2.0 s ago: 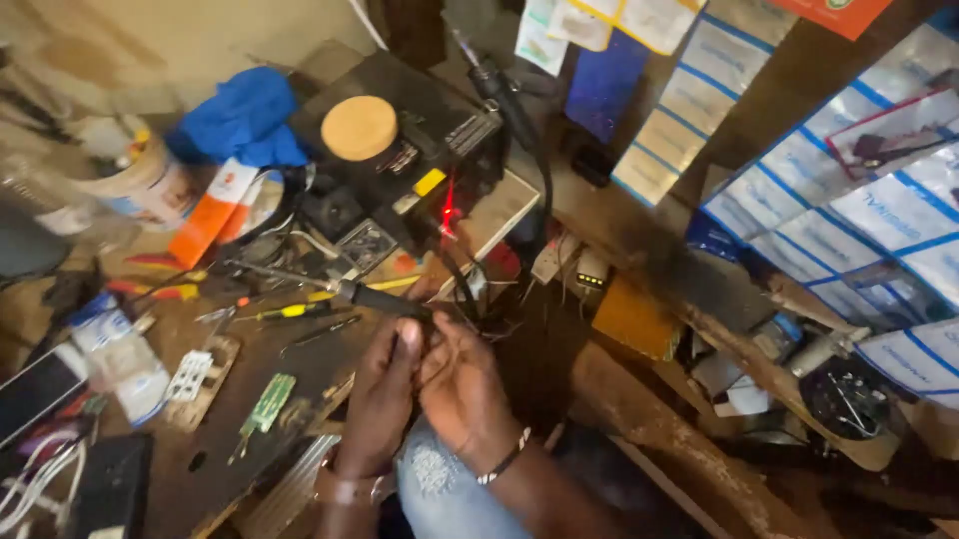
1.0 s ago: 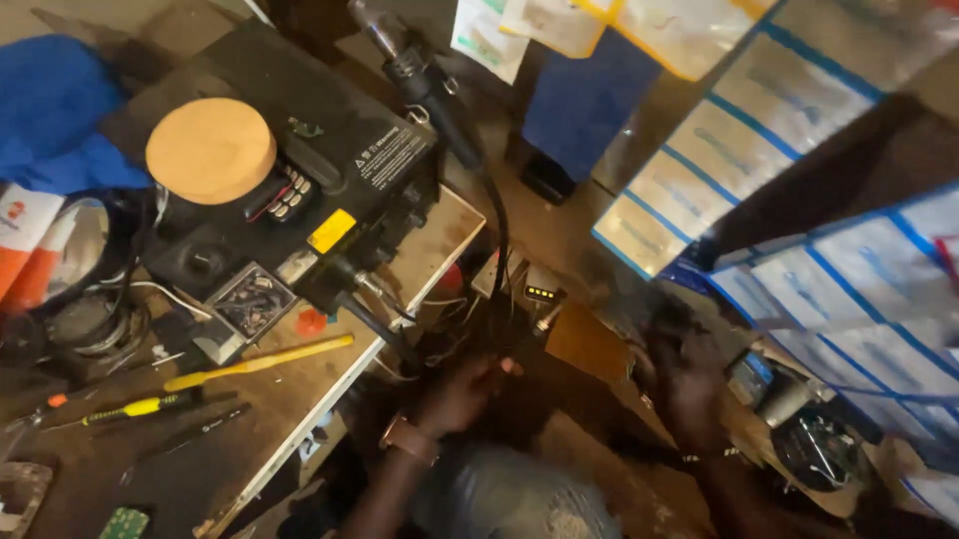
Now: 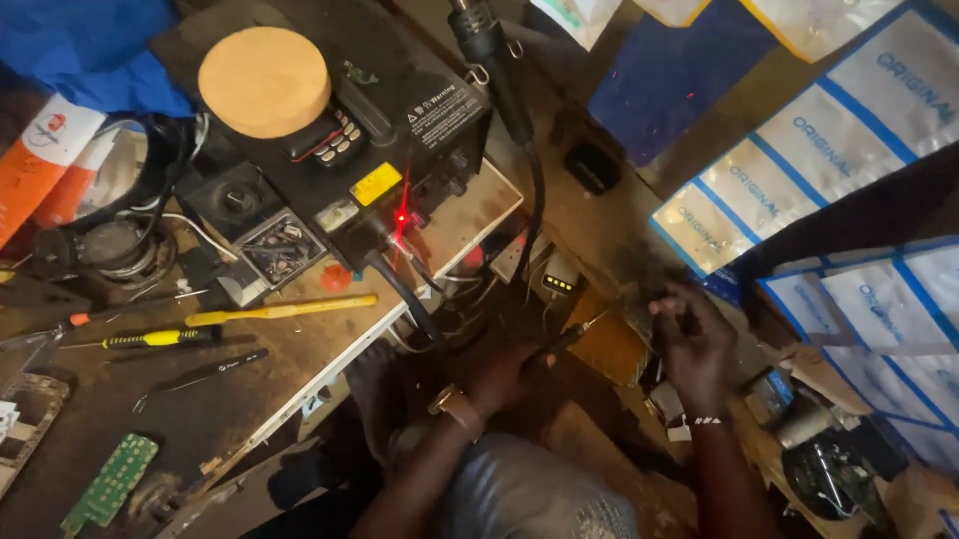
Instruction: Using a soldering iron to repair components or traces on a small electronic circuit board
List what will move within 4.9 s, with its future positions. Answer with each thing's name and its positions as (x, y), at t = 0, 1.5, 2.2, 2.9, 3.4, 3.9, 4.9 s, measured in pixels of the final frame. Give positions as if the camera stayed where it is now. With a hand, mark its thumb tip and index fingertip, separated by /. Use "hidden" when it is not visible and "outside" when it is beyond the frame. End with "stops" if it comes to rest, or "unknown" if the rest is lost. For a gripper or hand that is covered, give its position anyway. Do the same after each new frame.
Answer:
left hand: (550, 360)/(547, 338) (530, 378)/(543, 331) (533, 374)/(548, 336) (536, 379)/(548, 338) (549, 363)/(546, 355) (529, 327)/(533, 334) (533, 329)/(542, 335)
right hand: (661, 306)/(663, 287) (649, 299)/(644, 301) (658, 301)/(648, 301) (645, 307)/(637, 304) (635, 311)/(639, 310) (638, 303)/(642, 311) (644, 304)/(645, 312)

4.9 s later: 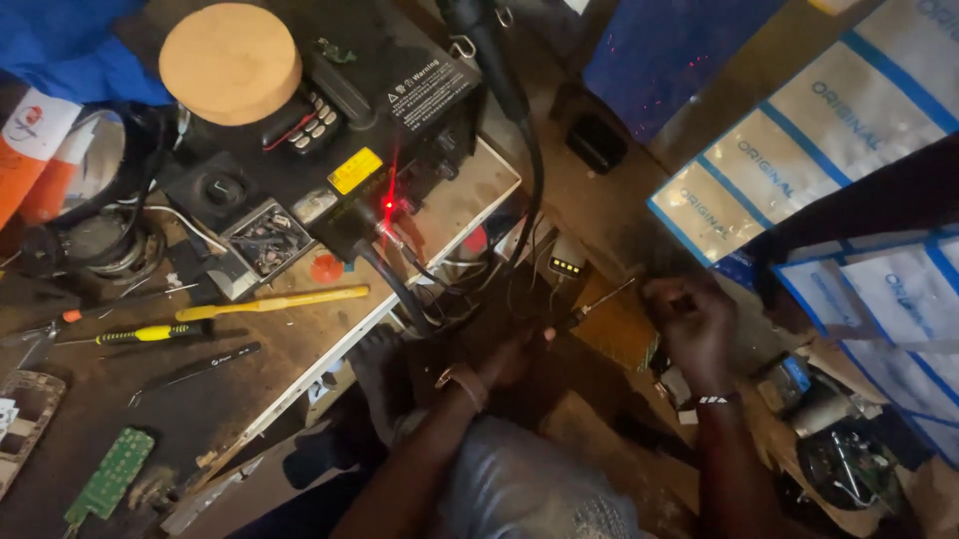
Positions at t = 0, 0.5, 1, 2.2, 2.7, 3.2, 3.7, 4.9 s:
left hand: (537, 310)/(547, 315) (534, 317)/(541, 319) (537, 332)/(544, 335) (531, 329)/(540, 339) (526, 316)/(535, 319) (521, 321)/(529, 322) (554, 319)/(561, 319) unknown
right hand: (648, 285)/(649, 293) (645, 289)/(645, 294) (649, 286)/(650, 286) (643, 290)/(641, 286) (641, 289)/(641, 289) (656, 290)/(648, 286) (662, 289)/(669, 274) outside

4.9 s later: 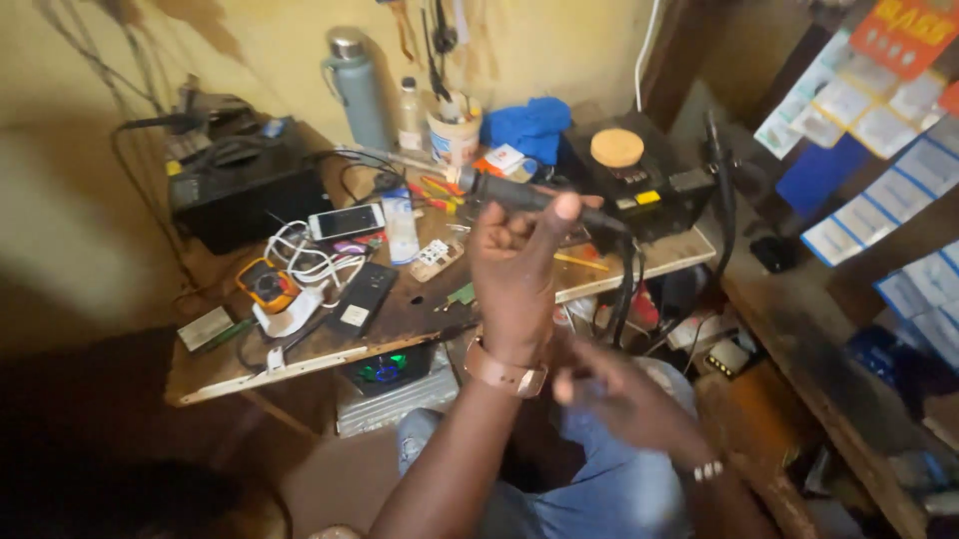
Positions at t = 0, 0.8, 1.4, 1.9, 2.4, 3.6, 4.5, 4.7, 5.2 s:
black-handled soldering iron: (487, 186) (499, 224) (596, 226) (524, 248) (500, 296) (494, 311) stops
small green circuit board: (463, 293) (463, 293) (463, 293) (463, 293) (435, 295) stops
left hand: (570, 200)/(551, 197) (543, 255)/(516, 300) (540, 341)/(523, 359) (426, 304)/(417, 307) (417, 298)/(407, 299) stops
right hand: (554, 387)/(532, 341) (567, 365)/(557, 289) (672, 227)/(626, 227) (546, 244)/(545, 243) (514, 291)/(521, 293) (506, 309)/(511, 305) stops

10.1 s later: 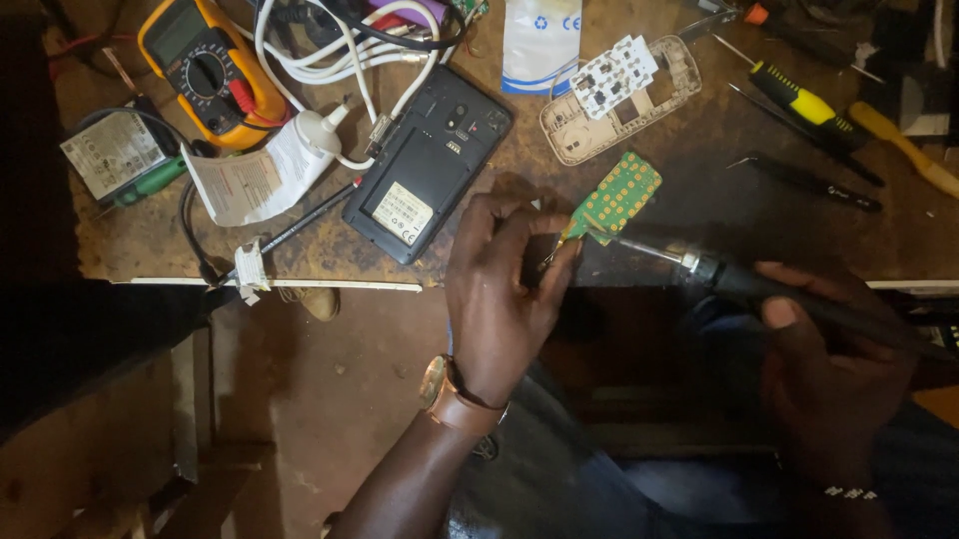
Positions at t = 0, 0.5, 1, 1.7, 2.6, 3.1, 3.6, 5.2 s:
black-handled soldering iron: (725, 274) (725, 273) (724, 272) (726, 273) (730, 273) (727, 273) (729, 273) (806, 265)
right hand: (772, 302)/(777, 273) (772, 300)/(776, 274) (767, 295)/(771, 274) (768, 296)/(772, 272) (777, 296)/(779, 276) (774, 296)/(777, 273) (779, 298)/(777, 274) (892, 287)/(879, 271)

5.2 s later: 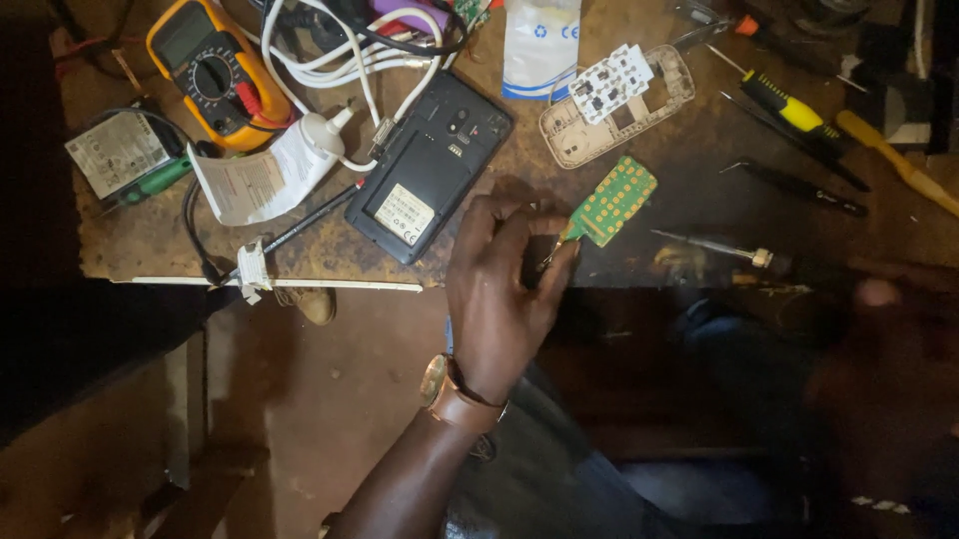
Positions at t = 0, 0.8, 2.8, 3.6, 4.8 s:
black-handled soldering iron: (799, 269) (730, 276) (830, 279) (814, 271) (735, 274)
right hand: (882, 291)/(870, 276) (778, 298)/(787, 281) (920, 313)/(912, 290) (882, 284)/(894, 276) (791, 294)/(796, 287)

